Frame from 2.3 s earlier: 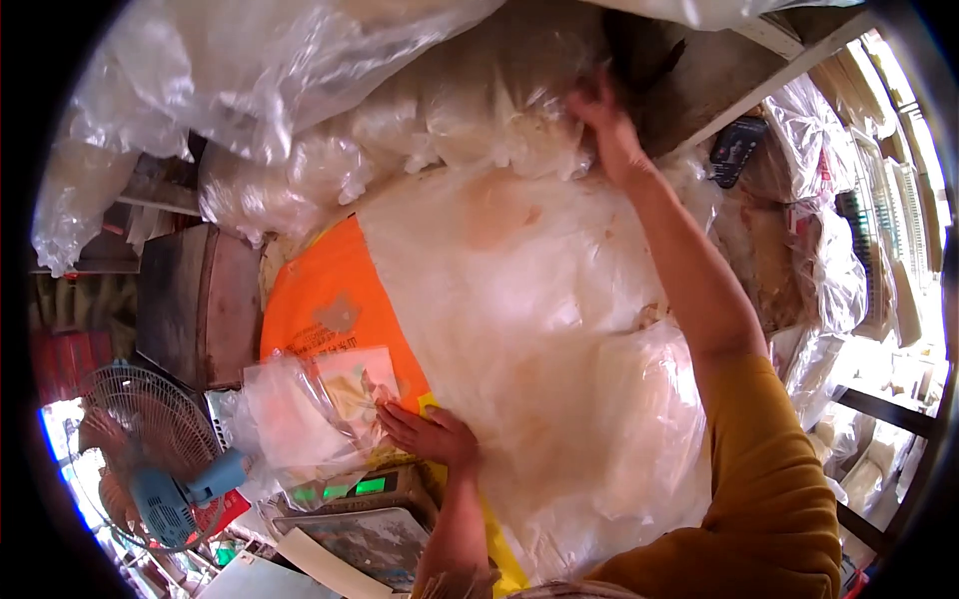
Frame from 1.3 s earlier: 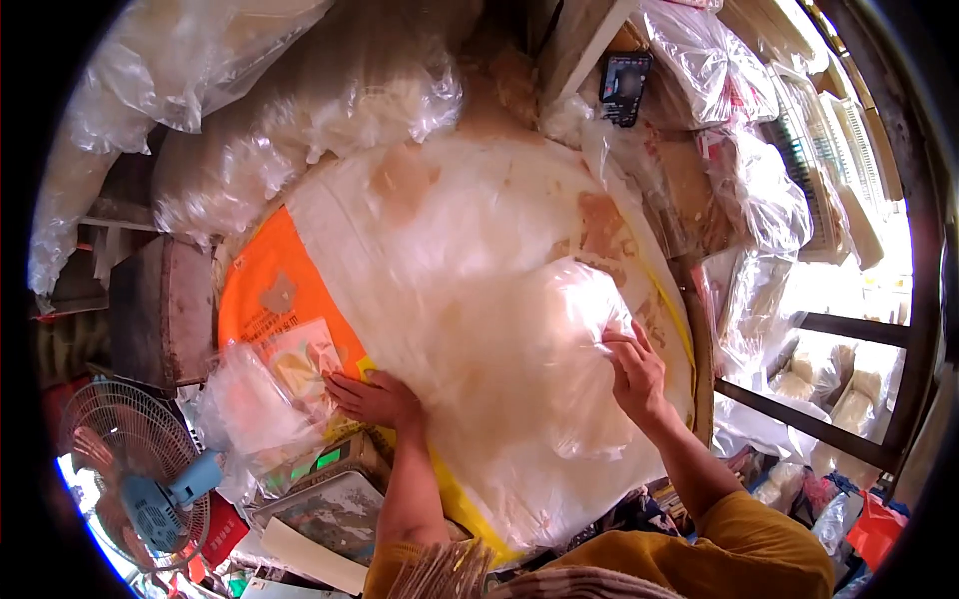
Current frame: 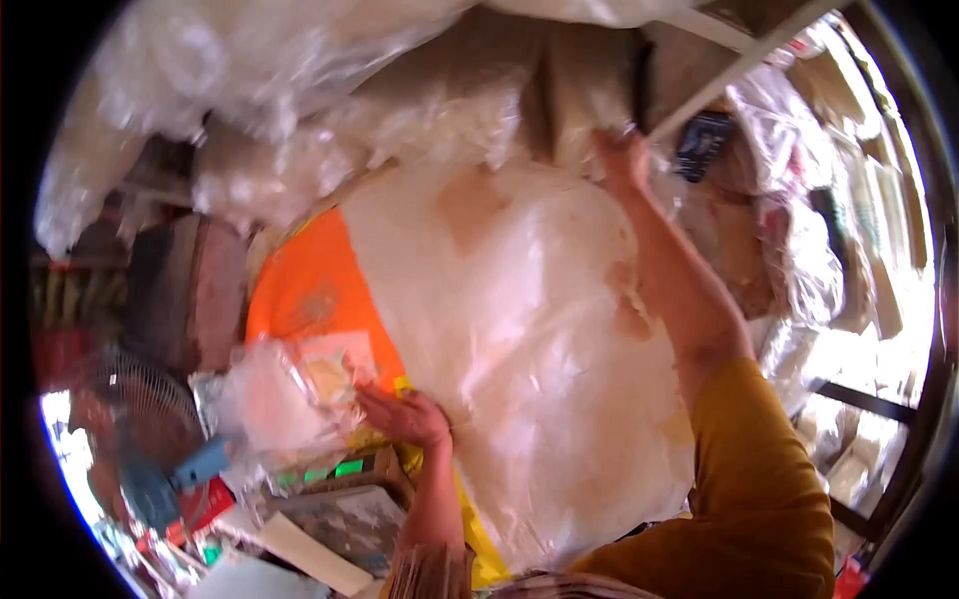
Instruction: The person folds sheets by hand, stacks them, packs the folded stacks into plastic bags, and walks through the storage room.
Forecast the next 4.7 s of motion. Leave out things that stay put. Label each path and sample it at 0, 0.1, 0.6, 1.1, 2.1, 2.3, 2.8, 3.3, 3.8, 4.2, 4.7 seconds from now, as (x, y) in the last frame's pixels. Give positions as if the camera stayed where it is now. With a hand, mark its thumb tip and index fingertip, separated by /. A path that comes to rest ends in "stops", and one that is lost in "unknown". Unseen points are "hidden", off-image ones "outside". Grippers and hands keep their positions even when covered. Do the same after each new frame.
left hand: (405, 389)/(365, 385) (403, 388)/(362, 385) (401, 387)/(359, 388) (435, 590)/(415, 584) outside outside outside outside outside outside outside
right hand: (595, 133)/(608, 133) (593, 120)/(611, 133) (507, 459)/(493, 412) (507, 453)/(499, 407) (547, 577)/(555, 558) (523, 591)/(532, 574) (513, 596)/(521, 582) outside/(506, 586) outside outside outside

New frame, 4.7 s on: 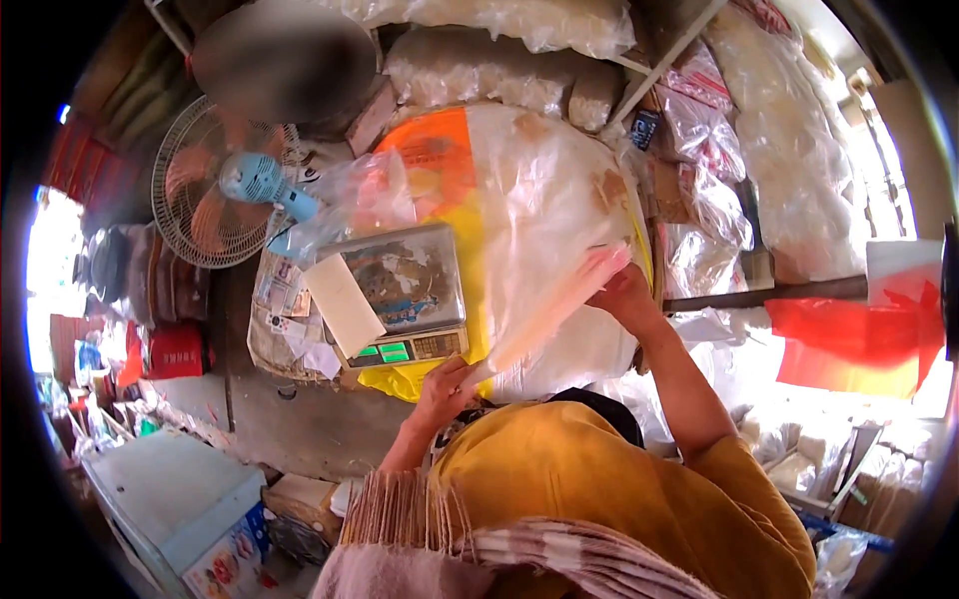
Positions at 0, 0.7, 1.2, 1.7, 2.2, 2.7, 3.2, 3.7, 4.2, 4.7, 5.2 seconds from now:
stack of clear plastic bags with pink edge: (545, 317) (576, 320) (562, 270) (422, 131) (433, 165) (428, 159) (458, 163) (463, 179) (463, 179) (463, 179) hidden
left hand: (474, 386)/(479, 366) (531, 399)/(533, 385) (538, 349)/(540, 341) (396, 206)/(388, 193) (506, 216)/(472, 174) (456, 179)/(452, 162) (510, 223)/(511, 209) (486, 358)/(487, 344) (549, 435)/(550, 415) (583, 404)/(576, 392) (629, 437)/(622, 428)
right hand: (577, 296)/(577, 264) (648, 293)/(651, 270) (638, 251)/(636, 238) (469, 69)/(471, 62) (486, 118)/(486, 115) (495, 160)/(501, 158) (466, 182)/(464, 179) (598, 380)/(594, 379) (637, 531)/(636, 530) (625, 526)/(622, 525) (675, 468)/(676, 467)

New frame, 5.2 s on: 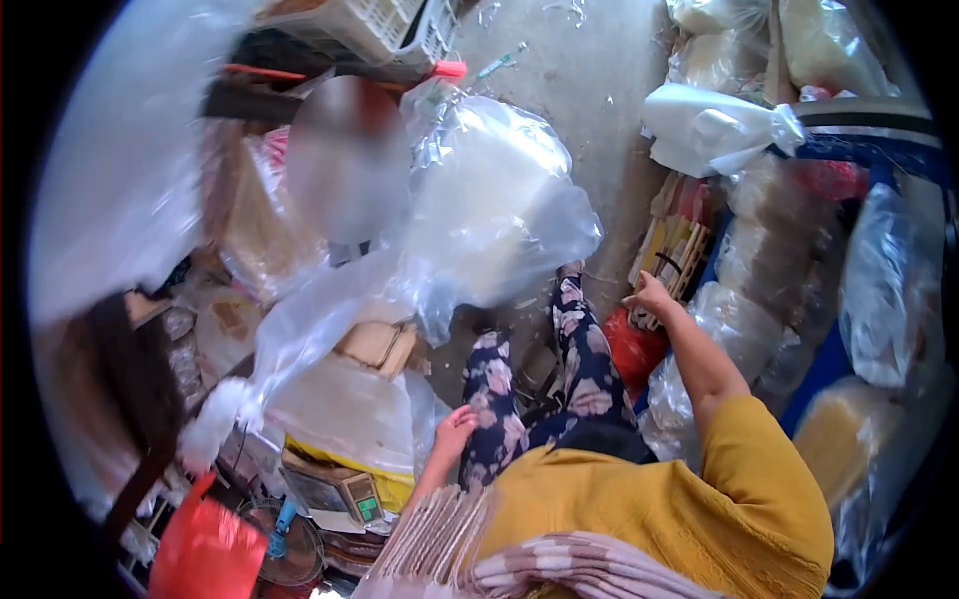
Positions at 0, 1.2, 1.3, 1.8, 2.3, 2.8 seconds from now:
left hand: (474, 422)/(469, 407) (471, 279)/(468, 272) (504, 296)/(497, 291) (516, 176)/(506, 166) outside outside
right hand: (623, 301)/(637, 274) (683, 292)/(680, 288) (716, 287)/(714, 282) (764, 99)/(756, 94) (771, 39)/(768, 43) unknown

